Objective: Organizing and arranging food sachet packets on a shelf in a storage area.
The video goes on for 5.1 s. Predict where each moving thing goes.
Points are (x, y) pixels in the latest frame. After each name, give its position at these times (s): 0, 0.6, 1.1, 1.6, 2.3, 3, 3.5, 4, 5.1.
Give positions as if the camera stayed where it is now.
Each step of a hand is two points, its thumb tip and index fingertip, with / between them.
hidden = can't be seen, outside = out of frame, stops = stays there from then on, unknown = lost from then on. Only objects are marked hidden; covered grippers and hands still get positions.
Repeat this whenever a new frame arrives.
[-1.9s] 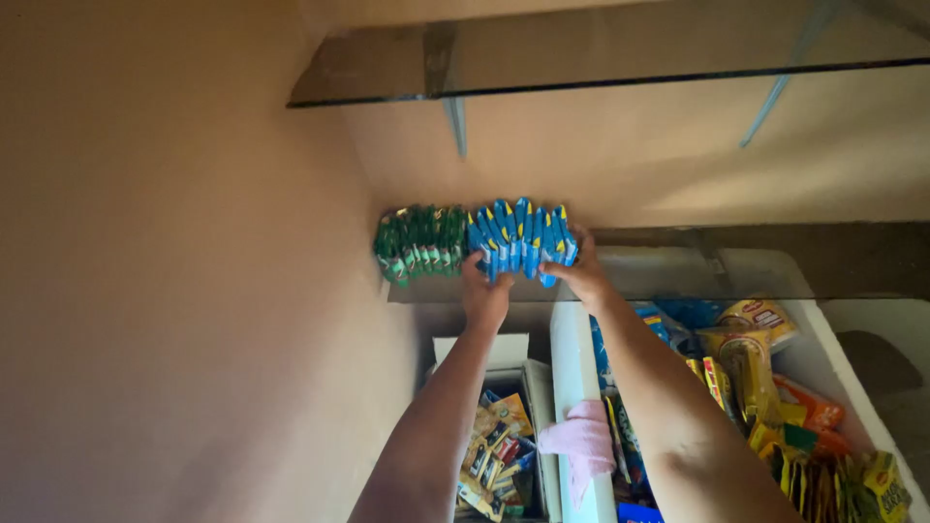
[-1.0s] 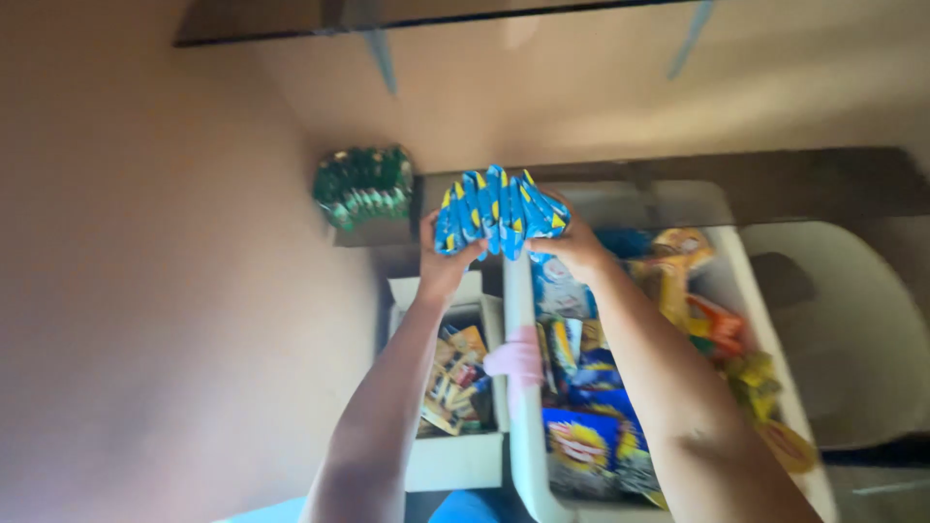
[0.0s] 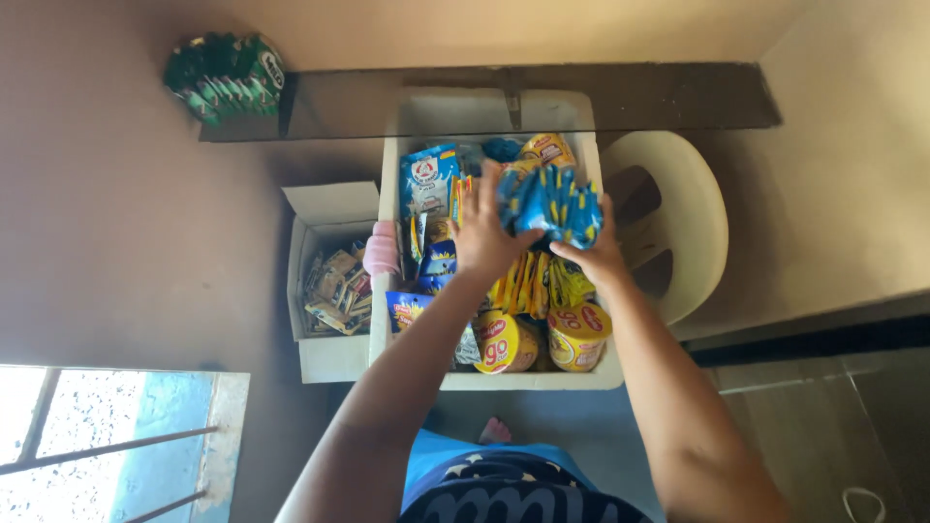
strip of blue and yellow sachets: (552, 205) (558, 200) (509, 219) stops
strip of green Milo sachets: (225, 77) (225, 77) (225, 77) (225, 77) (240, 109) (240, 130) (305, 170) (461, 263) (431, 279)
left hand: (540, 236)/(489, 163) (530, 256)/(527, 186) (413, 227)/(380, 186) (265, 185)/(208, 154) (242, 152)/(205, 107) (239, 154)/(226, 150) (308, 213)/(290, 209) (458, 319)/(446, 244) (370, 278)/(354, 249)
right hand: (557, 245)/(604, 195) (572, 242)/(623, 195) (460, 207)/(486, 167) (278, 192)/(277, 122) (262, 139)/(243, 77) (270, 154)/(254, 118) (350, 222)/(330, 172) (470, 321)/(499, 244) (464, 320)/(518, 261)

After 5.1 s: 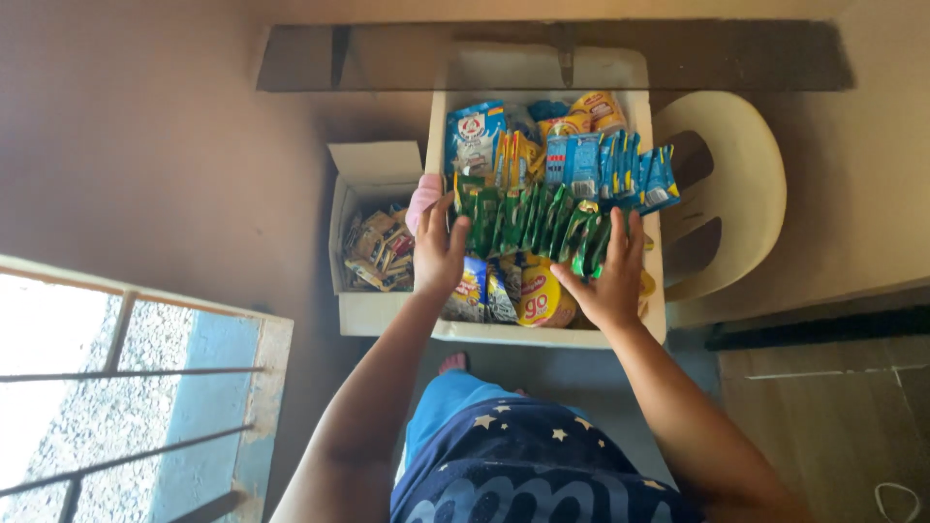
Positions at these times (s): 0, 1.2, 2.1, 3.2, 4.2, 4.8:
strip of green Milo sachets: (530, 224) (517, 206) stops
pink cloth: (424, 199) (490, 198) outside outside outside outside
left hand: (465, 221)/(450, 193) (482, 187)/(489, 177) (663, 1)/outside outside outside outside
right hand: (555, 267)/(619, 211) (503, 231)/(506, 209) (777, 45)/outside outside outside outside

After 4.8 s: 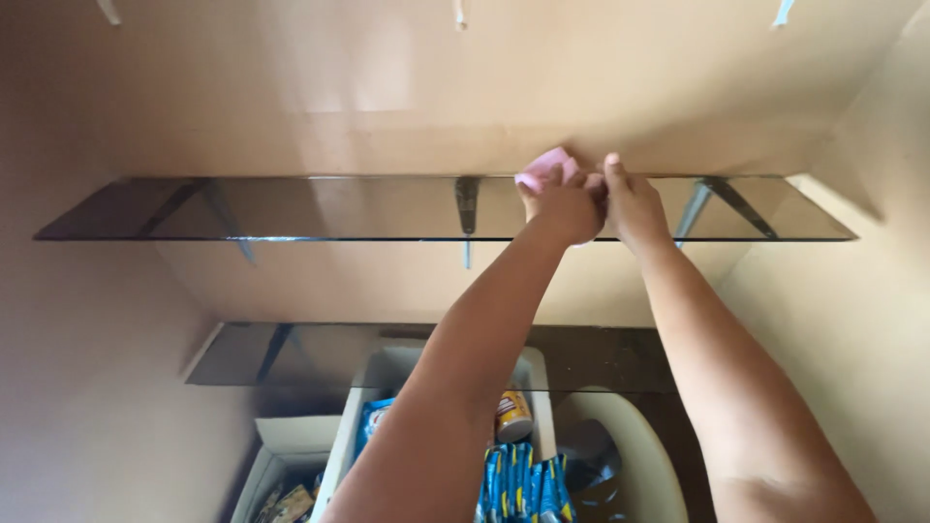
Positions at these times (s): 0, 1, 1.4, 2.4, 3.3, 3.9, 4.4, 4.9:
pink cloth: (548, 173) (238, 207) (109, 237) (347, 354) (441, 343) (676, 344) (468, 326) (349, 358)
left hand: (604, 209)/(601, 185) (274, 222)/(266, 192) (149, 243)/(140, 224) (377, 371)/(371, 338) (415, 393)/(407, 363) (402, 409)/(392, 357) (424, 404)/(401, 352) (396, 388)/(371, 332)
right hand: (612, 157)/(600, 172) (313, 241)/(336, 209) (297, 239)/(316, 209) (423, 406)/(430, 377) (421, 380)/(427, 350) (645, 353)/(658, 332) (457, 348)/(453, 333) (373, 361)/(382, 331)

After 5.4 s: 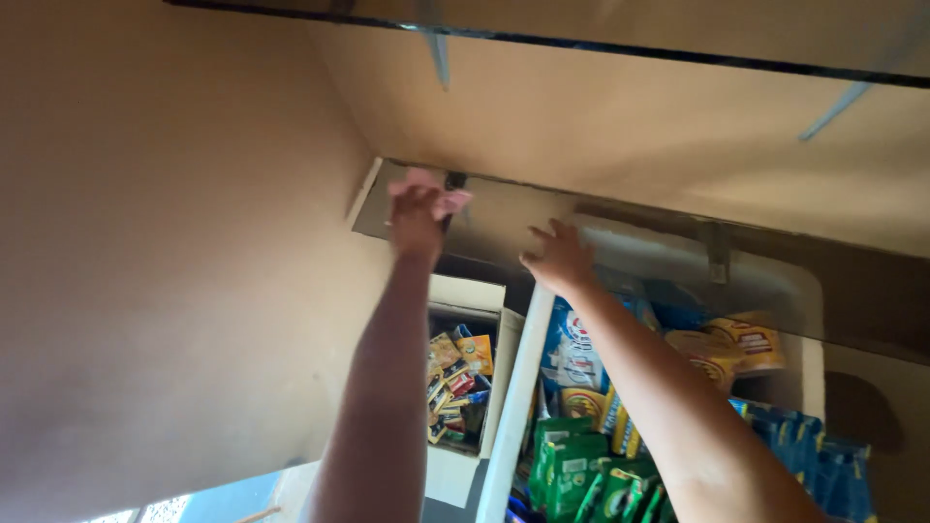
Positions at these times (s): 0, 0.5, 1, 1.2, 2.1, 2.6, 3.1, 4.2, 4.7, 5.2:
strip of green Milo sachets: (599, 482) (599, 482) (599, 482) (599, 482) (599, 482) (599, 482) (599, 482) (621, 510) (600, 487) (608, 505)
pink cloth: (429, 193) (468, 263) (562, 429) (555, 440) (592, 476) (575, 426) (629, 461) stops
left hand: (432, 216)/(438, 193) (471, 270)/(473, 256) (536, 398)/(527, 361) (486, 380)/(483, 359) (569, 455)/(581, 405) (556, 448)/(562, 405) outside outside outside outside
right hand: (521, 259)/(532, 228) (511, 289)/(511, 264) (603, 414)/(592, 390) (645, 436)/(644, 413) (625, 449)/(618, 404) (658, 502)/(660, 465) outside outside outside outside

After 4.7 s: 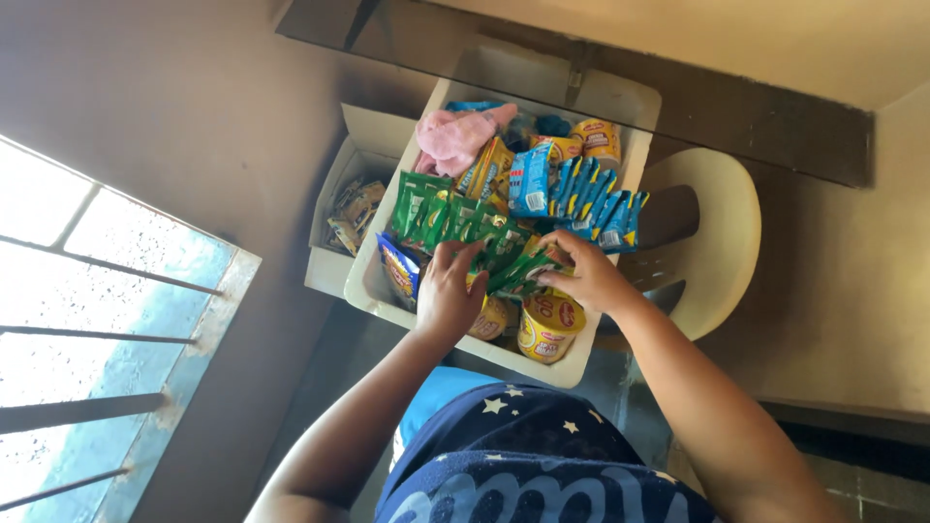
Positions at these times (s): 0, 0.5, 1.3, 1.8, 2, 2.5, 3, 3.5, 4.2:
strip of green Milo sachets: (477, 237) (475, 239) (506, 245) (530, 240) (562, 195) (596, 128) (674, 56) (599, 144) (697, 154)
left hand: (483, 275)/(480, 244) (493, 293)/(509, 279) (487, 252)/(476, 221) (503, 239)/(501, 213) (557, 212)/(525, 148) (586, 131)/(565, 61) (501, 204)/(503, 166) (523, 98)/(545, 105) (517, 203)/(519, 134)
right hand: (540, 280)/(541, 249) (542, 296)/(524, 237) (569, 278)/(555, 231) (571, 270)/(553, 216) (595, 211)/(586, 140) (664, 169)/(654, 18) (723, 40)/(687, 21) (639, 146)/(647, 62) (795, 174)/(781, 67)

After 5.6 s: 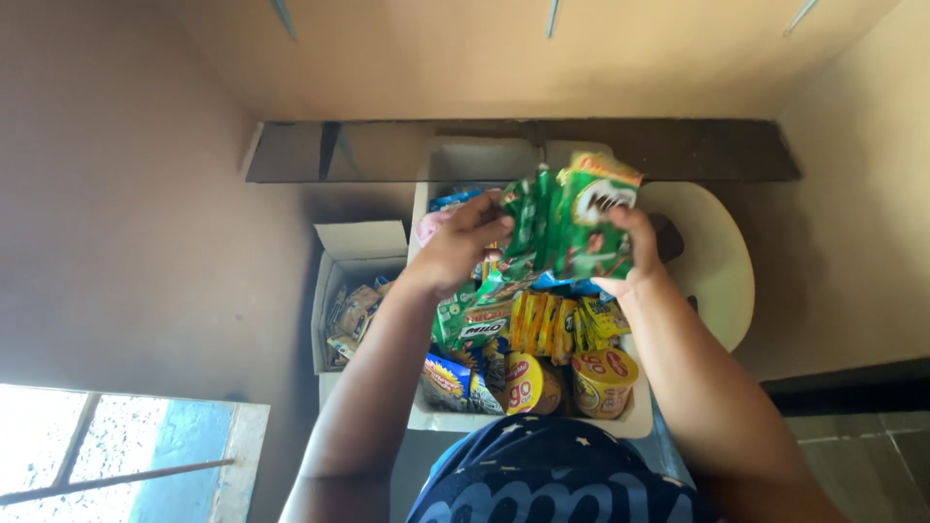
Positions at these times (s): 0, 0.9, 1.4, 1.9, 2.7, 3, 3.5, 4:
strip of green Milo sachets: (567, 225) (637, 188) (605, 209) (618, 196) (586, 213) (595, 211) (681, 147) outside
left hand: (506, 222)/(510, 207) (483, 248)/(478, 232) (527, 207)/(535, 200) (488, 317)/(481, 281) (492, 188)/(508, 191) (578, 235)/(539, 182) (648, 186)/(615, 73) outside
right hand: (606, 217)/(568, 192) (725, 171)/(662, 146) (684, 191)/(627, 161) (699, 170)/(652, 158) (672, 191)/(610, 166) (675, 199)/(607, 151) (796, 146)/(725, 55) outside

